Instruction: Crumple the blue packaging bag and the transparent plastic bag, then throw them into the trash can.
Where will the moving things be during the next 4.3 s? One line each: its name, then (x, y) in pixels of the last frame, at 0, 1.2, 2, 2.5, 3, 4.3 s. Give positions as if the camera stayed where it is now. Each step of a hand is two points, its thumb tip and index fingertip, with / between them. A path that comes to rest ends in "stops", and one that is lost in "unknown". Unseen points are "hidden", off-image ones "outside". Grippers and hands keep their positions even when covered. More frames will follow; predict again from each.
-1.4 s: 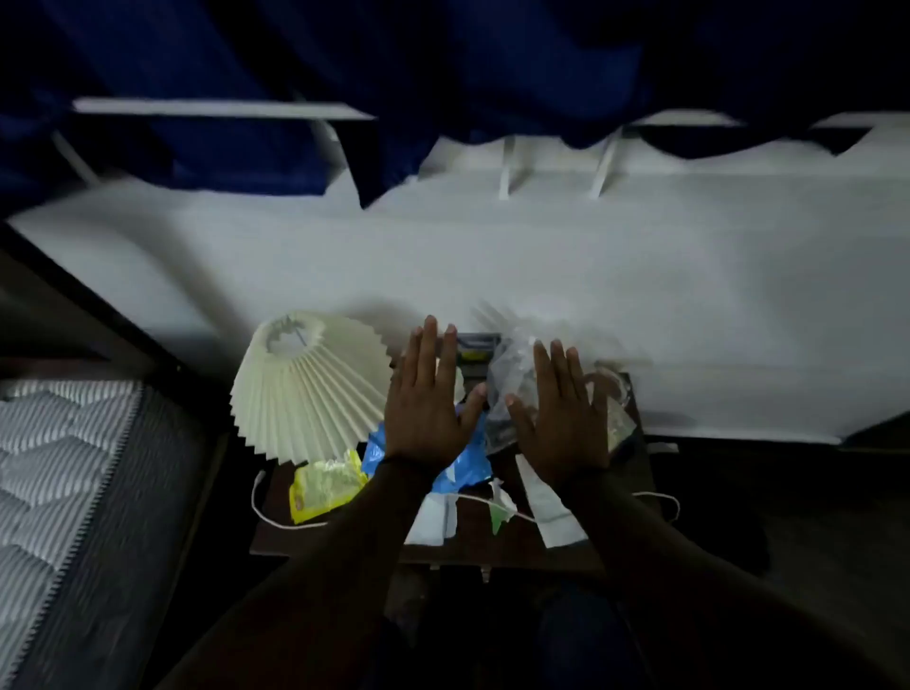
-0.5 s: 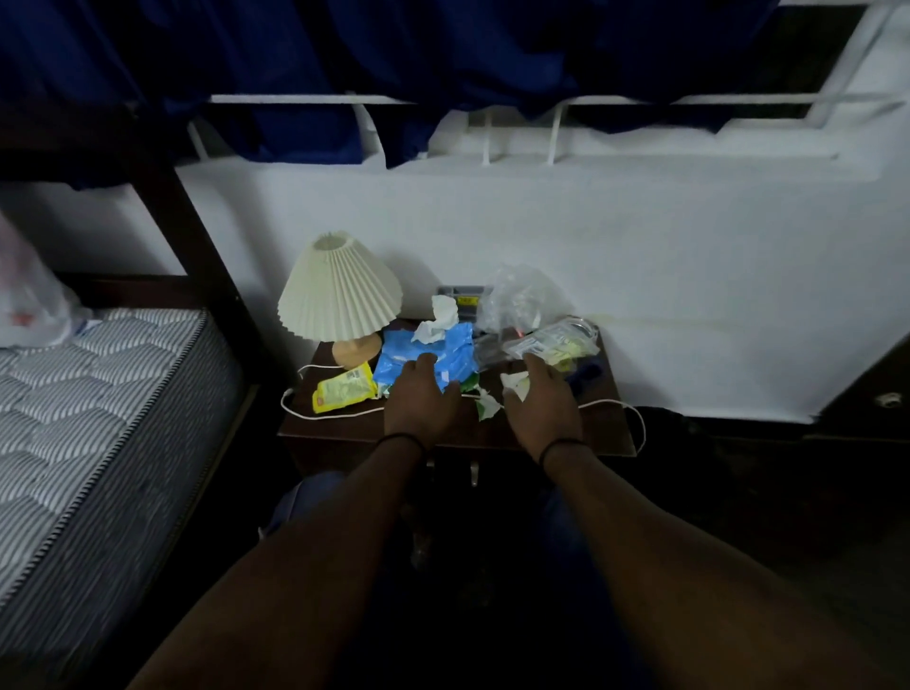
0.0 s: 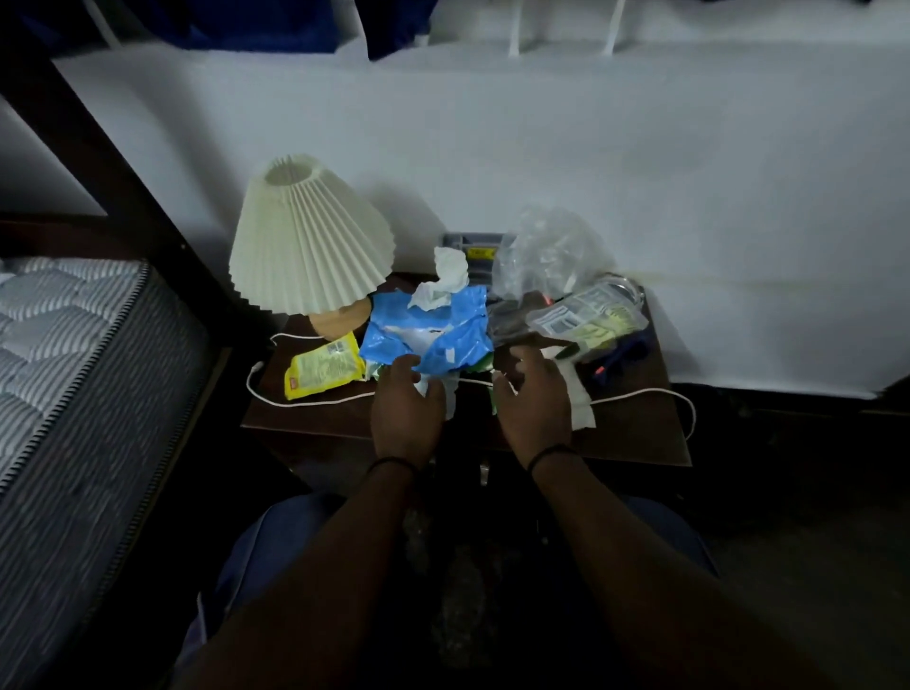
blue packaging bag: (427, 331) (455, 323) (457, 331) (454, 339) (448, 339) (498, 322)
transparent plastic bag: (550, 253) (550, 253) (550, 253) (550, 253) (561, 278) (502, 278)
left hand: (435, 380)/(417, 361) (391, 318)/(390, 339) (446, 322)/(455, 333) (437, 333)/(435, 329) (432, 332)/(431, 327) (506, 311)/(508, 305)
right hand: (496, 377)/(512, 353) (515, 330)/(521, 346) (456, 355)/(447, 366) (531, 325)/(528, 303) (554, 303)/(564, 286) (504, 317)/(515, 281)

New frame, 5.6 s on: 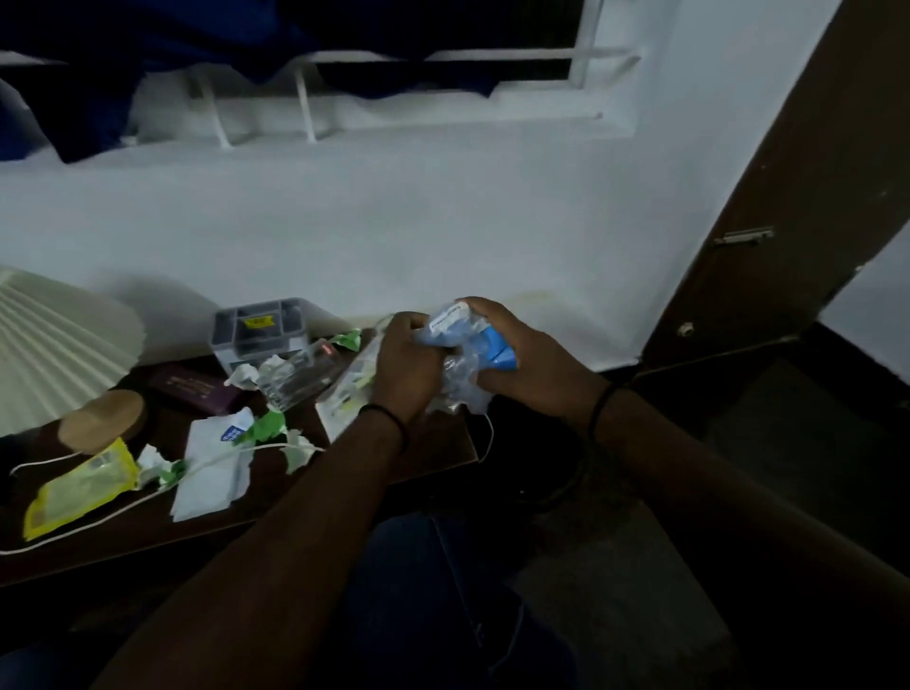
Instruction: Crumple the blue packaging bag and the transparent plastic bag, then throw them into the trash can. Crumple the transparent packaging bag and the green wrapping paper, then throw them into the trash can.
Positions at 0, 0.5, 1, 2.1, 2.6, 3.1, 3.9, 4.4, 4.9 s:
blue packaging bag: (483, 344) (555, 398) (517, 476) stops
transparent plastic bag: (461, 356) (543, 406) (508, 421) hidden hidden hidden hidden hidden hidden
clear packaging bag with barcode label: (355, 384) (355, 384) (355, 384) (360, 361) (361, 356) (223, 423) (208, 458) (216, 459) (227, 444)
green and white wrapper scrap: (297, 451) (297, 451) (297, 451) (297, 451) (297, 451) (297, 451) (297, 451) (303, 461) (233, 407)
left hand: (457, 336)/(440, 334) (523, 388)/(515, 378) (507, 386)/(506, 392) (232, 433)/(235, 439) (235, 416)/(244, 416) (212, 402)/(222, 398) (205, 431)/(200, 418) (212, 432)/(211, 420) (214, 417)/(213, 407)
right hand: (475, 376)/(466, 303) (556, 416)/(559, 378) (523, 439)/(531, 402) (337, 368)/(347, 367) (359, 375)/(371, 368) (250, 410)/(254, 388) (272, 422)/(290, 430) (297, 407)/(300, 417) (229, 366)/(233, 358)

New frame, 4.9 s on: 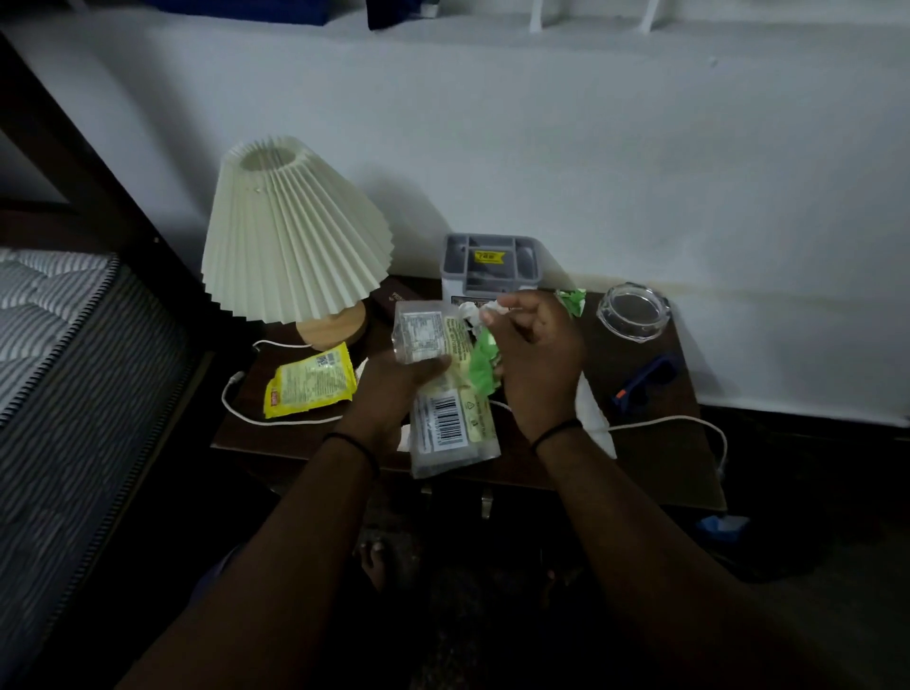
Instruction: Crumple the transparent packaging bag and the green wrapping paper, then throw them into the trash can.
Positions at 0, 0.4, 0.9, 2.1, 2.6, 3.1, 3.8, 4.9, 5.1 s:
clear packaging bag with barcode label: (445, 388) (459, 393) (412, 399) (512, 355) (530, 374) (528, 372) (505, 350) (828, 466) (745, 482)
green and white wrapper scrap: (483, 361) (469, 369) (419, 369) (521, 328) (529, 346) (525, 343) (503, 320) hidden hidden
green wrapper scrap: (480, 377) (478, 377) (475, 377) (529, 360) (542, 372) (536, 373) (513, 362) hidden hidden
white scrap with blue logo: (448, 370) (448, 370) (448, 370) (448, 370) (452, 362) (458, 344) hidden hidden hidden
left hand: (449, 361)/(445, 346) (470, 382)/(471, 362) (419, 378)/(414, 360) (424, 338)/(428, 373) (460, 366)/(430, 384) (463, 356)/(433, 371) (483, 367)/(493, 355) (804, 406)/(802, 406) (779, 402)/(775, 405)
right hand: (489, 312)/(499, 305) (474, 327)/(488, 325) (484, 382)/(476, 370) (524, 349)/(527, 335) (537, 353)/(535, 351) (534, 352)/(532, 347) (509, 337)/(500, 333) (852, 482)/(845, 460) (768, 497)/(783, 483)

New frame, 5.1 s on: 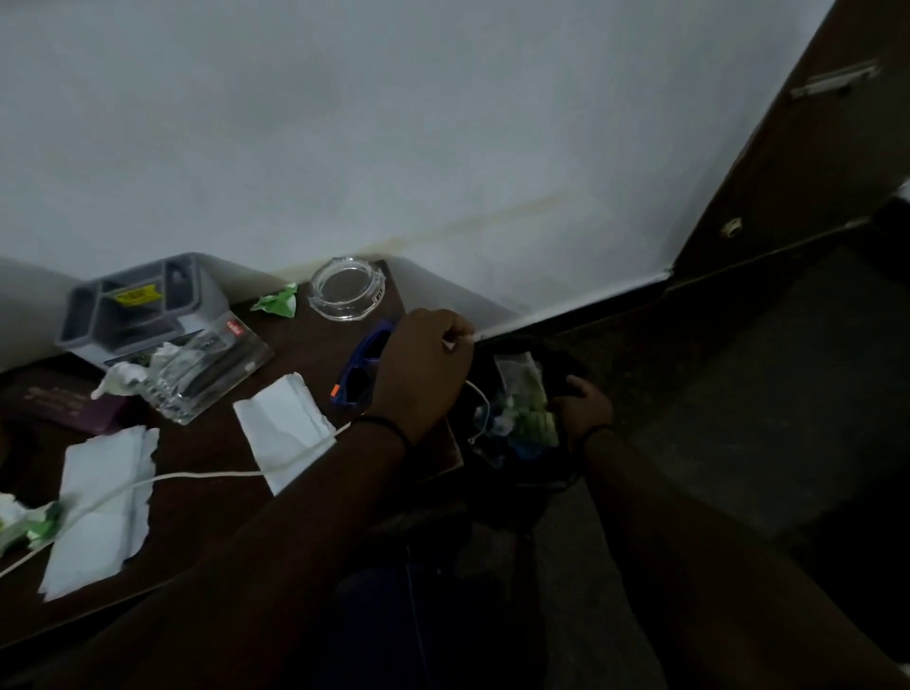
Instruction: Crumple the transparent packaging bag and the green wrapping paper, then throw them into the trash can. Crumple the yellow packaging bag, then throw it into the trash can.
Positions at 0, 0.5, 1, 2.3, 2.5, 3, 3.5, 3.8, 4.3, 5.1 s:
crumpled white and green wrapper scrap: (26, 524) (26, 524) (26, 524) (26, 524) (26, 524) (40, 472) (68, 456) (88, 451) (93, 454) (19, 491)
left hand: (466, 336)/(466, 339) (322, 363)/(327, 382) outside outside outside outside outside (22, 541)/outside (0, 503)/(21, 499) outside
right hand: (549, 406)/(562, 385) (481, 346)/(480, 352) outside (36, 502)/(41, 497) (32, 519)/(50, 493) (65, 467)/(19, 459) (53, 458)/(48, 449) (72, 450)/(65, 444) (74, 454)/(74, 446) outside

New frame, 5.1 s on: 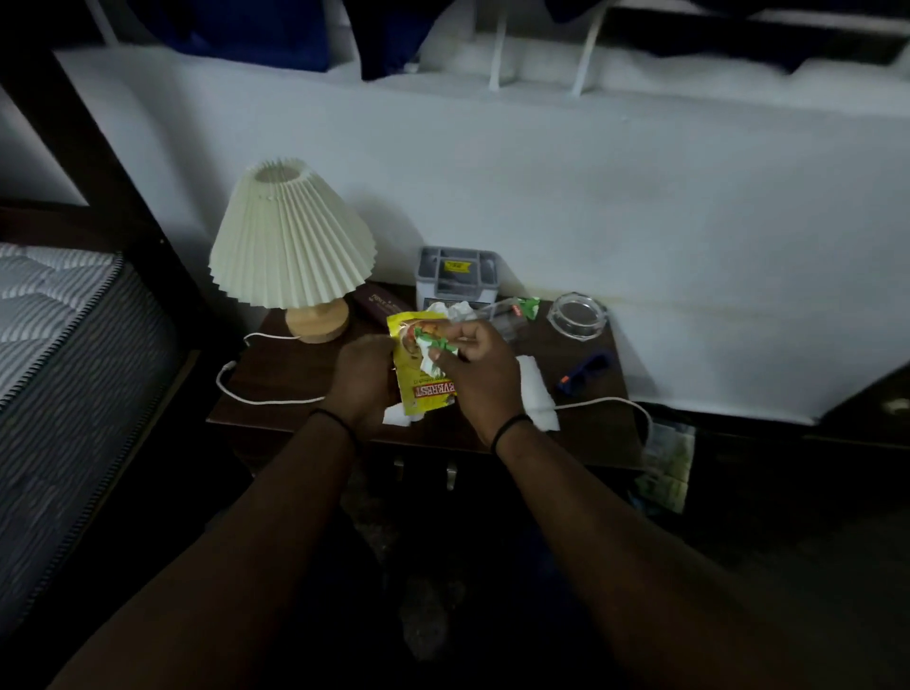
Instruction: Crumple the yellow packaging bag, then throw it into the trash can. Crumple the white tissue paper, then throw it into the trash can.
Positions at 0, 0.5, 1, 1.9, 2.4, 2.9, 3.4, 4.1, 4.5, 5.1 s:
yellow packaging bag: (421, 364) (452, 391) (438, 388) (472, 393) (498, 392) (715, 429) (648, 469) (646, 482) stops
crumpled white tissue: (451, 310) (451, 310) (451, 310) (451, 310) (451, 310) (451, 310) (451, 310) (451, 310) (451, 310) (427, 308)
crumpled white and green wrapper scrap: (434, 349) (468, 375) (441, 377) hidden hidden hidden hidden hidden hidden hidden
left hand: (396, 344)/(414, 350) (456, 383)/(465, 375) (448, 391)/(452, 374) (433, 368)/(457, 370) (490, 389)/(490, 370) (660, 397)/(662, 402) (671, 378)/(671, 385) (507, 355)/(514, 357) (389, 362)/(398, 364) (385, 331)/(394, 332)
right hand: (430, 351)/(444, 338) (462, 386)/(469, 372) (453, 394)/(449, 386) (480, 398)/(477, 387) (501, 390)/(502, 381) (716, 433)/(727, 430) (660, 469)/(678, 466) (634, 342)/(628, 349) (482, 352)/(477, 360) (438, 325)/(438, 324)

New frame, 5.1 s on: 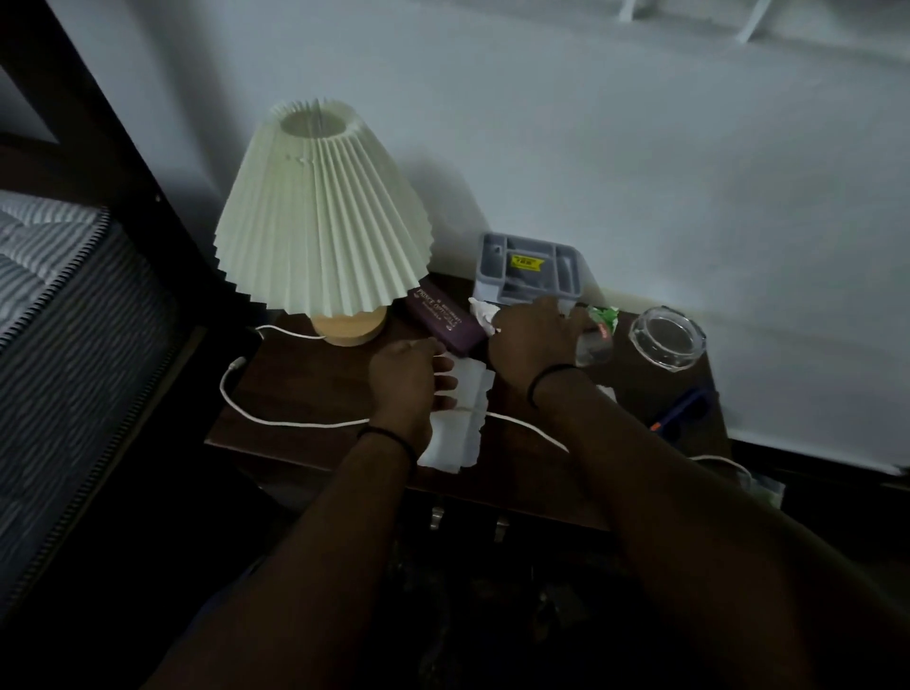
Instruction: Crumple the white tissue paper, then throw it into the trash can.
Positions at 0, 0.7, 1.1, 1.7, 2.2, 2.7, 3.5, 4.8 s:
crumpled white tissue: (486, 314) (516, 368) (510, 372) (495, 343) (489, 341) (523, 394) (549, 445) (826, 513)
small green wrapper scrap: (604, 317) (604, 317) (604, 317) (594, 313) (607, 297) (552, 355) (539, 448) hidden
left hand: (436, 346)/(446, 347) (503, 348)/(520, 356) (506, 374)/(515, 369) (485, 347)/(494, 337) (483, 342)/(486, 332) (517, 400)/(520, 395) (543, 448)/(558, 422) (796, 461)/(802, 472)
right hand: (501, 341)/(499, 337) (536, 378)/(542, 358) (529, 382)/(534, 375) (603, 315)/(606, 304) (611, 302)/(609, 306) (563, 375)/(568, 370) (569, 456)/(569, 426) (841, 528)/(822, 532)

